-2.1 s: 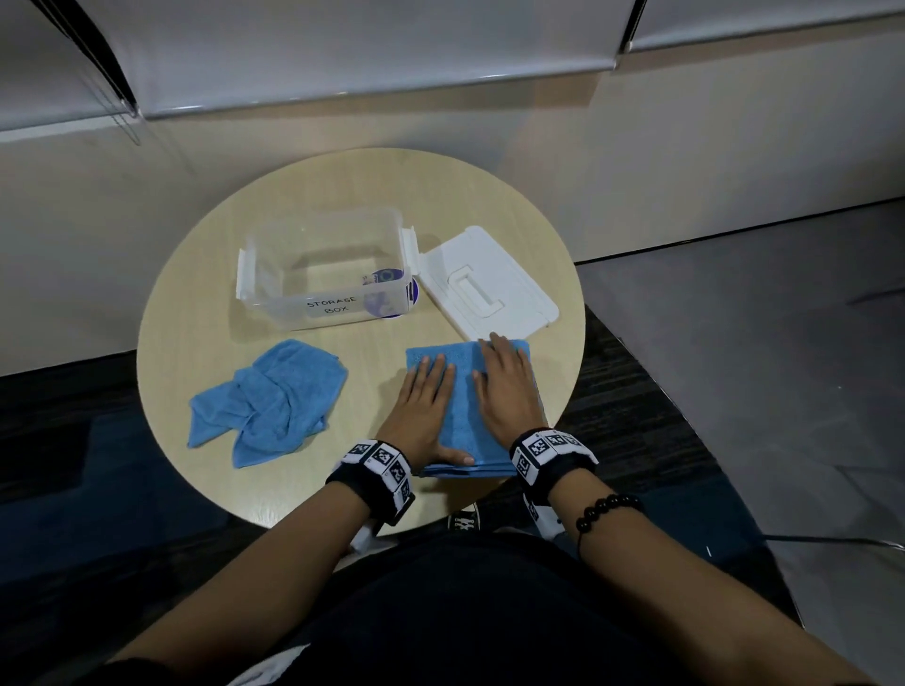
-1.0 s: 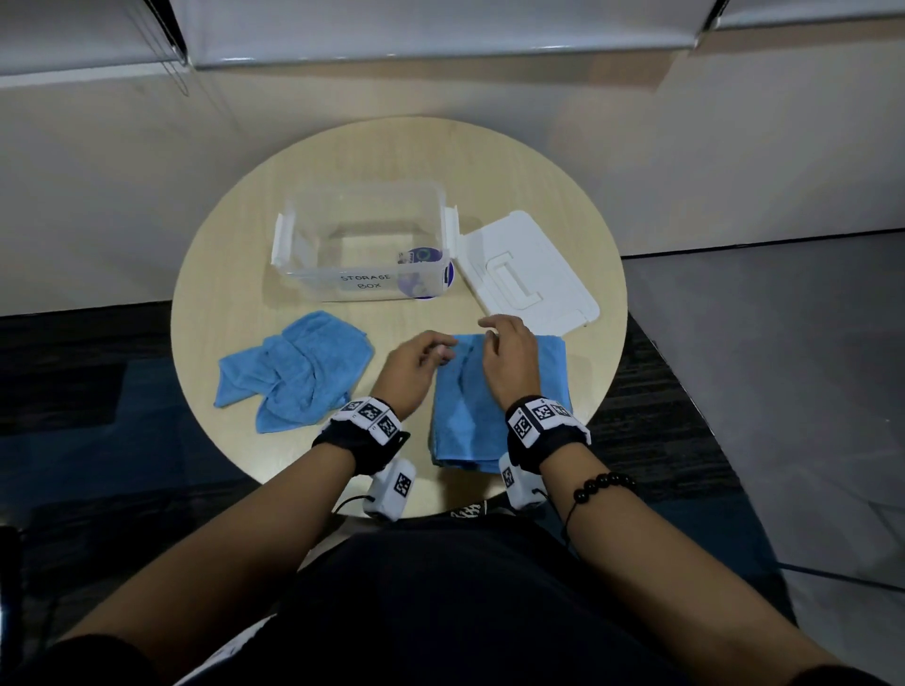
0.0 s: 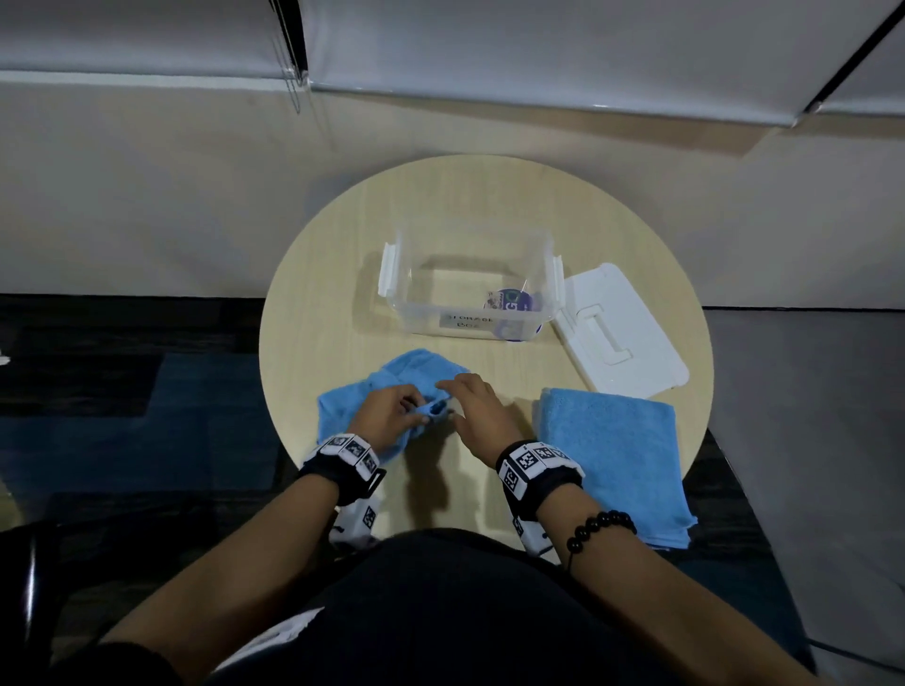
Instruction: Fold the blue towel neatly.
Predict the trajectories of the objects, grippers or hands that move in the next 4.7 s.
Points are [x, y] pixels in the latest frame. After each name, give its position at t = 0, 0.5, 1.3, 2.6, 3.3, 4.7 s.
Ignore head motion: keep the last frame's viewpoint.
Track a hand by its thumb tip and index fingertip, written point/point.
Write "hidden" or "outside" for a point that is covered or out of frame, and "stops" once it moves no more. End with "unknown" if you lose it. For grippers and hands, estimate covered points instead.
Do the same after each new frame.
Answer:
blue towel: [396, 392] [456, 378] [482, 368] [492, 409] [497, 362] [491, 320]
left hand: [422, 414]/[421, 409] [446, 349]/[447, 347] [408, 263]/[415, 262] [524, 358]/[526, 353] [481, 287]/[499, 286] [500, 171]/[472, 183]
right hand: [458, 412]/[443, 388] [481, 311]/[479, 325] [567, 352]/[551, 349] [532, 356]/[514, 342] [541, 344]/[539, 344] [514, 359]/[528, 372]

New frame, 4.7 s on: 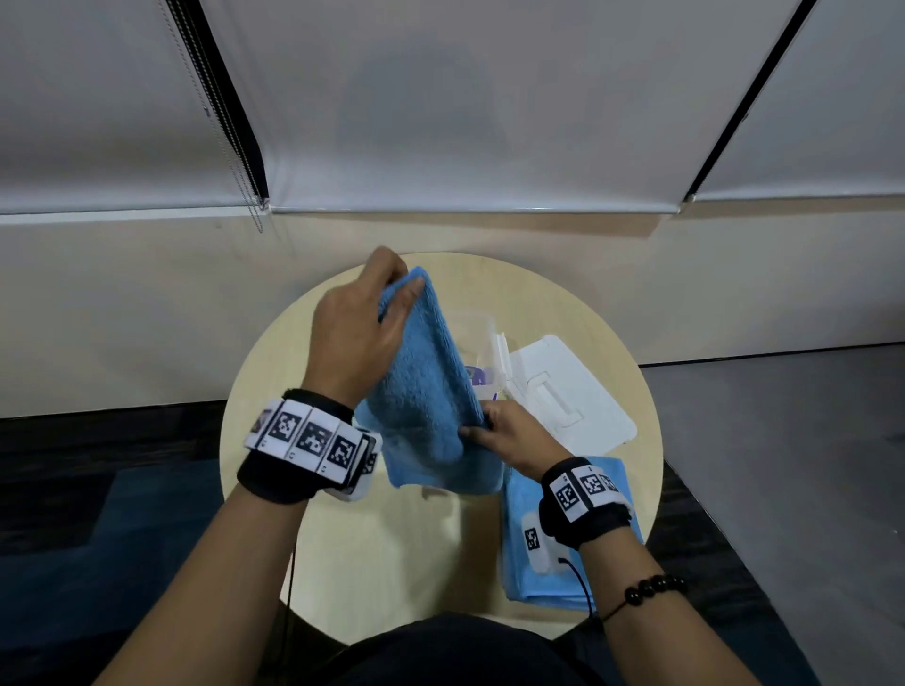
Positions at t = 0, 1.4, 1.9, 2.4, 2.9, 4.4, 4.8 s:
blue towel: [424, 396] [473, 408] [450, 407] [422, 448] [440, 399] [578, 517] [589, 531]
left hand: [417, 277]/[398, 286] [455, 442]/[462, 427] [417, 361]/[431, 364] [426, 367]/[438, 377] [374, 368]/[377, 337] [505, 450]/[500, 463] [514, 469]/[508, 477]
right hand: [463, 430]/[477, 441] [485, 441]/[453, 421] [488, 412]/[485, 405] [461, 416]/[445, 414] [489, 390]/[487, 378] [622, 464]/[623, 472] [617, 486]/[625, 489]

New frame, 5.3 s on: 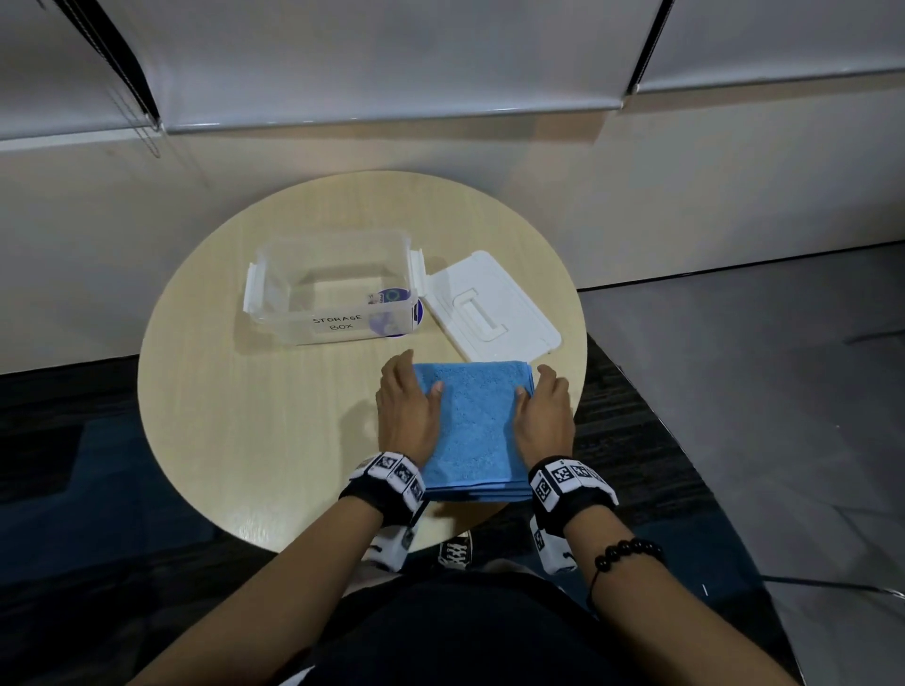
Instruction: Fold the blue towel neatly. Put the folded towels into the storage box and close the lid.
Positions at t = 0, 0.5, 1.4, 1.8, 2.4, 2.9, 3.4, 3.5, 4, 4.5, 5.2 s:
blue towel: [474, 421] [477, 411] [477, 411] [477, 411] [477, 411] [459, 425] [468, 425] [469, 426] [466, 429] [416, 380] [262, 307]
stack of folded blue towels: [478, 492] [478, 492] [478, 492] [478, 492] [478, 492] [478, 492] [474, 473] [475, 473] [471, 469] [421, 395] [298, 334]
clear plastic storage box: [335, 287] [335, 287] [335, 287] [332, 296] [322, 352] [313, 352] stops
left hand: [438, 385]/[418, 359] [462, 415]/[442, 379] [341, 336]/[343, 294] [332, 339]/[346, 326] [326, 393]/[337, 389] [433, 394]/[437, 360] [427, 420]/[442, 390] [427, 419]/[443, 386] [435, 418]/[436, 389] [387, 364]/[398, 332] [249, 288]/[279, 290]
right hand: [523, 385]/[537, 368] [479, 398]/[489, 368] [416, 381]/[422, 362] [418, 380]/[425, 367] [434, 380]/[428, 372] [467, 396]/[467, 359] [487, 418]/[482, 385] [490, 416]/[485, 385] [486, 412]/[488, 385] [448, 350]/[472, 293] [313, 297]/[309, 297]

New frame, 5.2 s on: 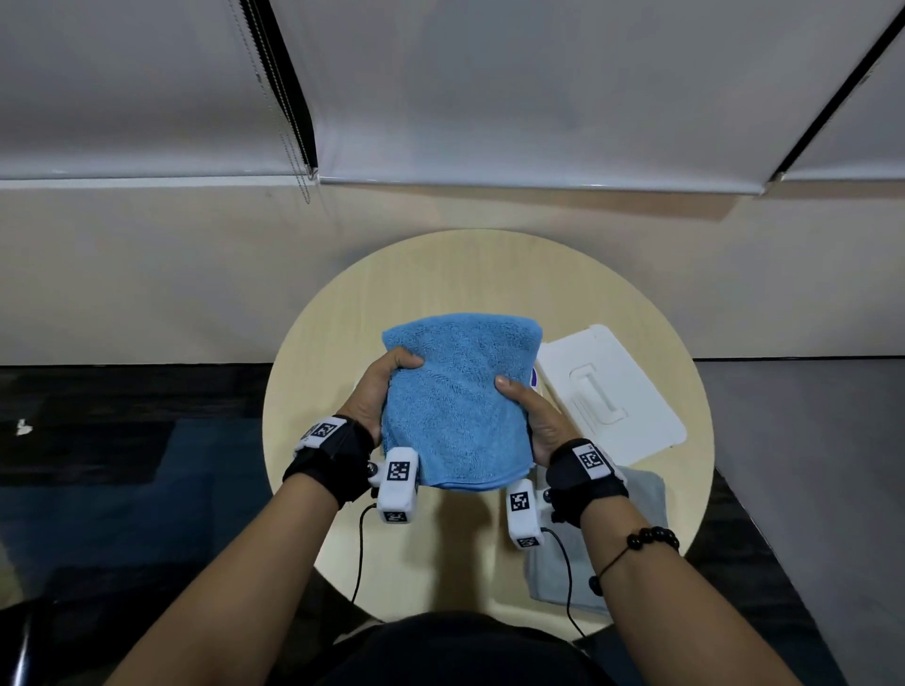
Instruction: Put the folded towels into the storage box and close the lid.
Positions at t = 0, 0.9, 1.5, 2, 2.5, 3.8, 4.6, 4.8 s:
blue towel: [460, 399] [423, 401] [425, 396] [422, 422] [414, 426] [405, 421] stops
stack of folded blue towels: [460, 413] [421, 436] [422, 422] [421, 427] [413, 432] [404, 425] stops
left hand: [424, 364]/[444, 366] [396, 404]/[373, 359] [383, 401]/[384, 334] [396, 452]/[409, 394] [383, 454]/[395, 388] [473, 422]/[478, 380] [558, 505]/[576, 481] [543, 503]/[565, 473]
right hand: [485, 382]/[468, 373] [444, 400]/[440, 401] [433, 433]/[440, 393] [443, 467]/[475, 399] [430, 466]/[431, 395] [544, 420]/[530, 401] [616, 514]/[603, 486] [607, 512]/[597, 482]

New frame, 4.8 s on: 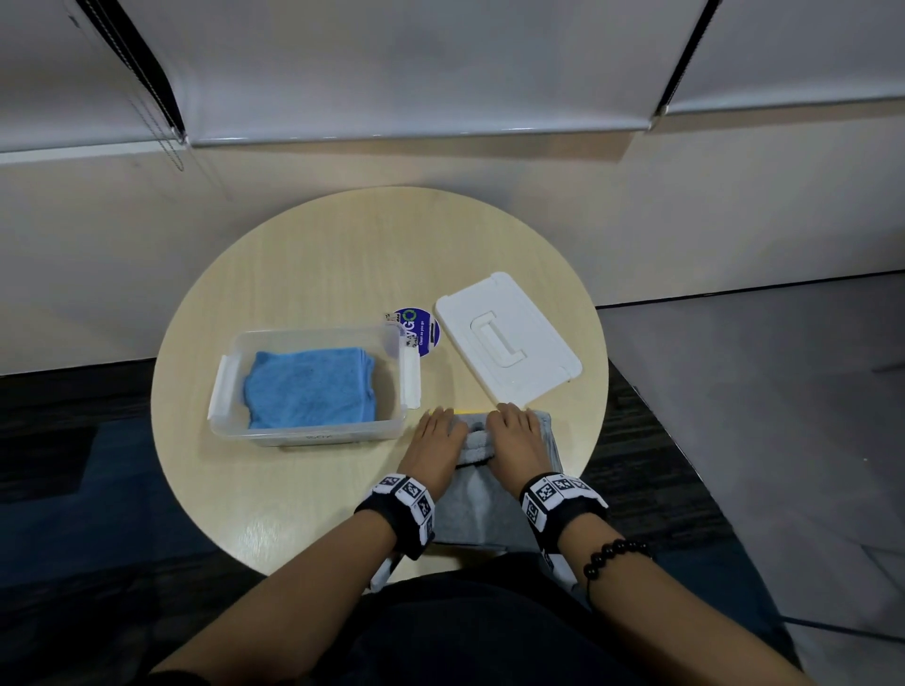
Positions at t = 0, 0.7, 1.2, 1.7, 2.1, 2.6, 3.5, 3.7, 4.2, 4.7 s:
stack of folded gray towels: [484, 481] [482, 481] [388, 391] [289, 352] [301, 378] [295, 391] stops
left hand: [437, 447]/[459, 417] [467, 442]/[449, 418] [352, 368]/[356, 354] [243, 326]/[265, 332] [271, 357]/[239, 343] [284, 384]/[284, 354] [298, 426]/[291, 354] [289, 413]/[291, 354] [273, 420]/[279, 348] [269, 422]/[279, 347]
right hand: [498, 448]/[490, 421] [484, 443]/[495, 423] [409, 354]/[442, 303] [322, 331]/[339, 327] [325, 376]/[354, 357] [296, 370]/[306, 347] [315, 423]/[310, 358] [321, 425]/[313, 353] [339, 418]/[312, 355] [347, 421]/[321, 350]

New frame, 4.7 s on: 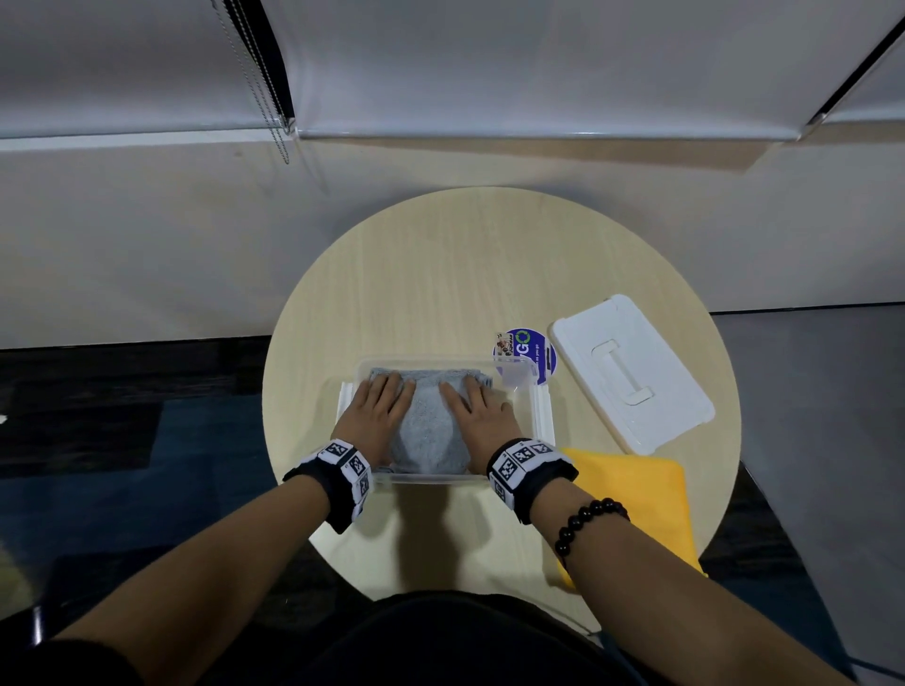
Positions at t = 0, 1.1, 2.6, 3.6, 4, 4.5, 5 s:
stack of folded yellow towels: [629, 512] [629, 512] [633, 493] [436, 417] [431, 418] stops
left hand: [393, 452]/[406, 374] [592, 472]/[600, 449] [626, 490]/[608, 445] [395, 382]/[355, 338] [438, 442]/[420, 377] [434, 439]/[417, 375] [412, 464]/[407, 379]
right hand: [475, 459]/[450, 380] [638, 460]/[619, 440] [660, 474]/[664, 442] [468, 382]/[496, 375] [468, 390]/[498, 374] [448, 446]/[493, 375] [455, 465]/[496, 373]

